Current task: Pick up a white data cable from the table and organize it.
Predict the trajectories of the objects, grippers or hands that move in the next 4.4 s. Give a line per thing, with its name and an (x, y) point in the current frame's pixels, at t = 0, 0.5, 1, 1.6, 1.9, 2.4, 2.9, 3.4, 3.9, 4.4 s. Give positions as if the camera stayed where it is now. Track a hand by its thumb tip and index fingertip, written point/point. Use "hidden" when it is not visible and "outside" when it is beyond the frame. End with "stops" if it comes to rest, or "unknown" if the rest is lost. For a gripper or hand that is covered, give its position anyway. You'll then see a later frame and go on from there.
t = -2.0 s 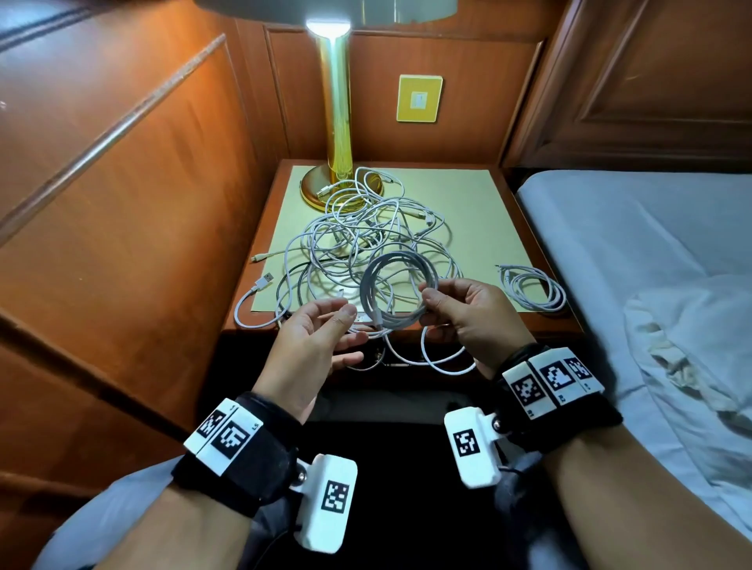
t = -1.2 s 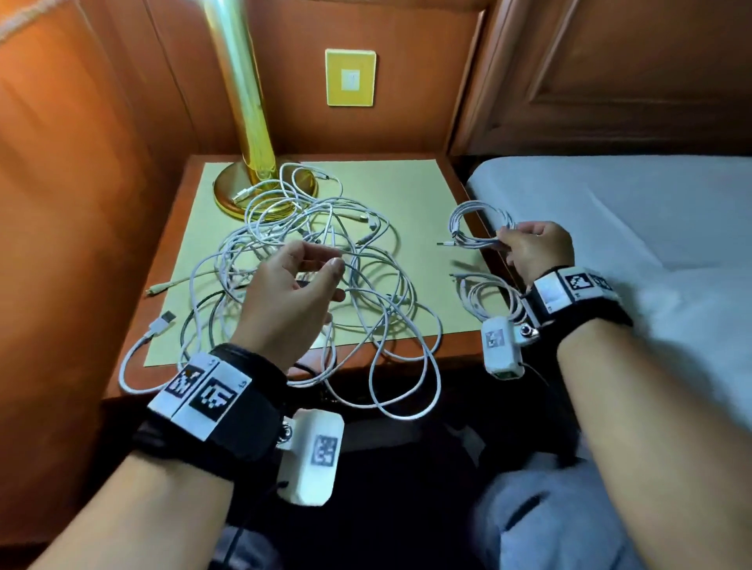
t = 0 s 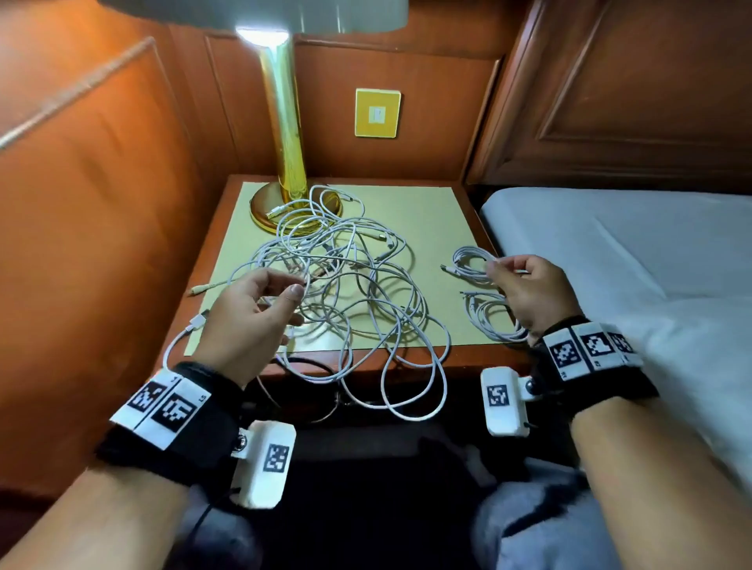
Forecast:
white data cable: (180, 338) (192, 341) (194, 354) (220, 358) (214, 349) (209, 336) (180, 311) (170, 320) stops
left hand: (296, 284)/(299, 283) (184, 354)/(180, 355) (173, 360)/(175, 349) (192, 353)/(204, 342) (185, 323)/(186, 301) (152, 316)/(192, 290) (110, 309)/(130, 249) (80, 280)/(88, 237) (70, 282)/(52, 230) (99, 288)/(91, 241)
right hand: (485, 259)/(493, 265) (332, 353)/(344, 348) (216, 370)/(238, 356) (240, 293)/(242, 279) (262, 310)/(241, 299) (248, 318)/(243, 324) (264, 318)/(266, 285) (268, 327)/(265, 294) (237, 311)/(254, 269) (244, 301)/(264, 292)

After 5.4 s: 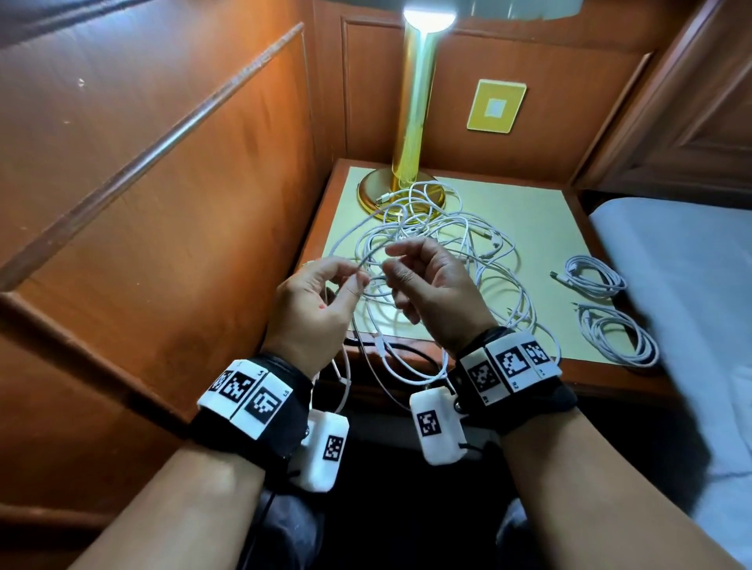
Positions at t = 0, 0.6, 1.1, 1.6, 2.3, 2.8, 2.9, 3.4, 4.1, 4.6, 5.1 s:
white data cable: (362, 268) (324, 261) (305, 272) (365, 270) (326, 227) (310, 209) (316, 203) (330, 201) (351, 158) (373, 129) (353, 177)
left hand: (364, 270)/(364, 277) (289, 233)/(304, 242) (261, 243)/(245, 222) (363, 277)/(371, 256) (264, 230)/(272, 234) (223, 226)/(240, 233) (234, 226)/(252, 235) (253, 227)/(271, 238) (255, 230)/(273, 238) (267, 235)/(281, 244) (240, 232)/(262, 244)
right hand: (386, 262)/(389, 257) (405, 280)/(406, 272) (419, 272)/(429, 272) (385, 280)/(398, 276) (449, 264)/(448, 259) (451, 275)/(457, 266) (452, 282)/(445, 258) (414, 301)/(394, 280) (418, 267)/(415, 268) (464, 219)/(473, 215) (465, 275)/(476, 294)

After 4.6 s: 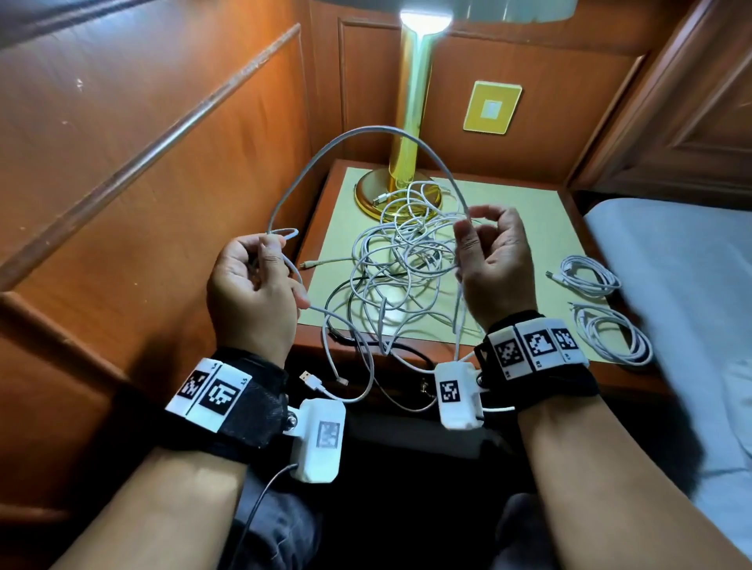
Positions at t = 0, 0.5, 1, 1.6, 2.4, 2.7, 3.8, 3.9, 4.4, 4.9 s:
white data cable: (370, 129) (351, 178) (364, 144) (391, 154) (429, 177) (426, 193) (419, 187) (421, 186) (401, 135) (491, 444)
left hand: (265, 234)/(279, 243) (239, 232)/(260, 243) (248, 233)/(267, 244) (270, 239)/(281, 248) (326, 252)/(329, 263) (331, 253)/(334, 263) (328, 251)/(331, 263) (329, 251)/(332, 263) (290, 248)/(301, 253) (341, 374)/(363, 389)
right hand: (461, 219)/(469, 215) (462, 274)/(473, 293) (461, 241)/(477, 267) (489, 219)/(473, 242) (485, 250)/(477, 270) (471, 257)/(464, 266) (475, 255)/(468, 262) (481, 249)/(470, 256) (452, 242)/(432, 262) (447, 538)/(479, 429)

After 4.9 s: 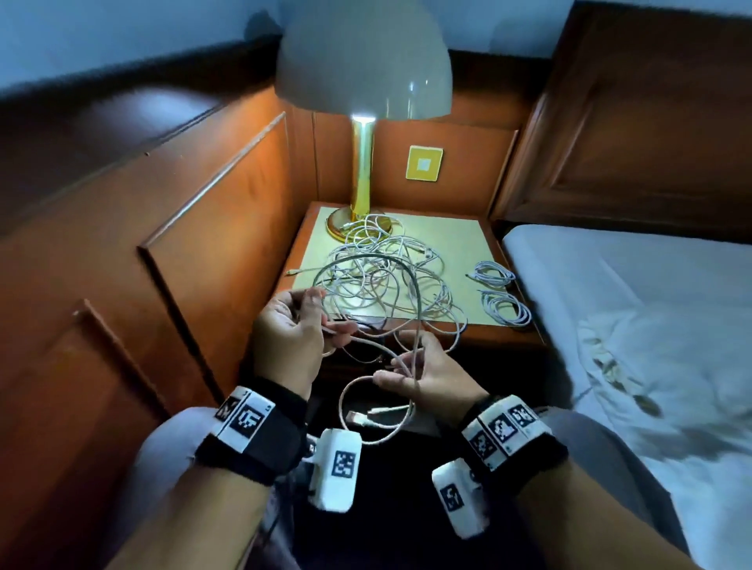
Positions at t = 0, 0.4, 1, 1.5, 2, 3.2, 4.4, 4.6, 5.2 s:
white data cable: (394, 329) (441, 338) (442, 370) (438, 358) (405, 296) (372, 296) (375, 313) (377, 315) (374, 299)
left hand: (313, 290)/(324, 297) (361, 303)/(370, 316) (376, 348)/(375, 346) (413, 350)/(419, 343) (364, 286)/(363, 303) (366, 279)/(362, 269) (372, 308)/(371, 304) (358, 315)/(375, 308) (375, 284)/(360, 278)
right hand: (371, 377)/(397, 339) (463, 354)/(467, 313) (481, 374)/(511, 374) (454, 348)/(456, 343) (448, 314)/(461, 344) (374, 282)/(378, 303) (382, 283)/(384, 313) (394, 277)/(390, 304) (377, 275)/(385, 294)

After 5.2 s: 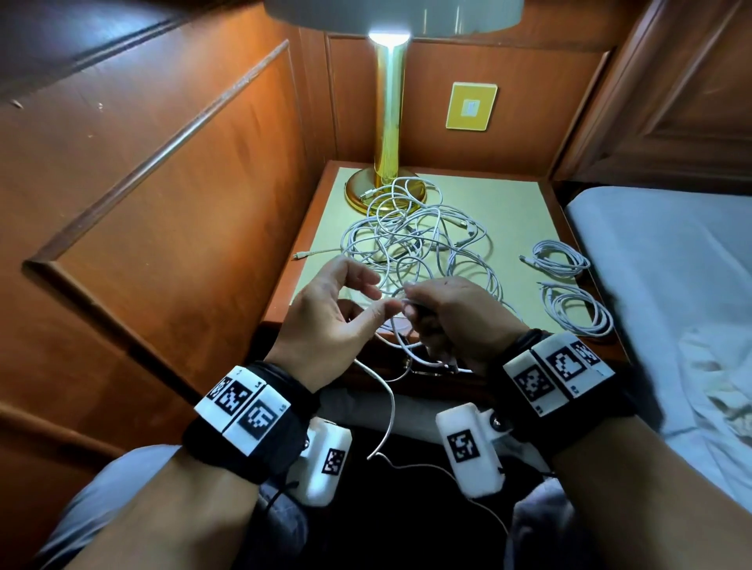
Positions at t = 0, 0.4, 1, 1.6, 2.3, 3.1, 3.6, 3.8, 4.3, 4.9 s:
white data cable: (397, 320) (396, 311) (384, 311) (381, 301) (372, 295) (384, 313) (391, 315) (406, 298) (457, 298) (424, 343)
left hand: (399, 301)/(378, 286) (373, 285)/(377, 295) (368, 283)/(366, 288) (361, 276)/(355, 289) (350, 260)/(351, 269) (371, 275)/(370, 282) (377, 284)/(375, 282) (367, 291)/(364, 290) (399, 352)/(418, 345) (405, 309)/(404, 308)
right hand: (403, 281)/(413, 314) (413, 274)/(407, 295) (408, 292)/(405, 302) (407, 297)/(397, 290) (391, 308)/(392, 298) (403, 298)/(403, 297) (415, 281)/(407, 291) (451, 252)/(456, 265) (482, 244)/(468, 263) (425, 285)/(448, 316)

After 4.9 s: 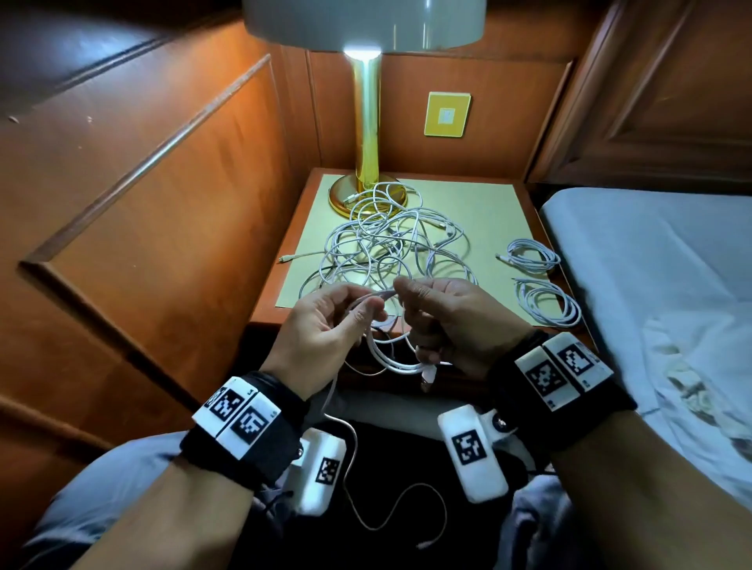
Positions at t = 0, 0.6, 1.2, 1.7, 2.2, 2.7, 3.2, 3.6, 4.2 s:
white data cable: (397, 333) (421, 315) (543, 390) (567, 452) (503, 489) (510, 402) (542, 393) (485, 406) (475, 439)
left hand: (379, 301)/(380, 302) (367, 297)/(369, 295) (499, 442)/(515, 430) (528, 457)/(542, 449) (464, 429)/(471, 423) (415, 408)/(440, 393) (400, 420)/(418, 418) (439, 429)/(471, 432) (463, 422)/(454, 400)
right hand: (396, 278)/(418, 307) (445, 261)/(465, 284) (543, 373)/(533, 404) (579, 406)/(561, 446) (506, 425)/(527, 477) (568, 362)/(589, 406) (582, 350)/(575, 364) (483, 393)/(481, 413) (494, 379)/(507, 419)

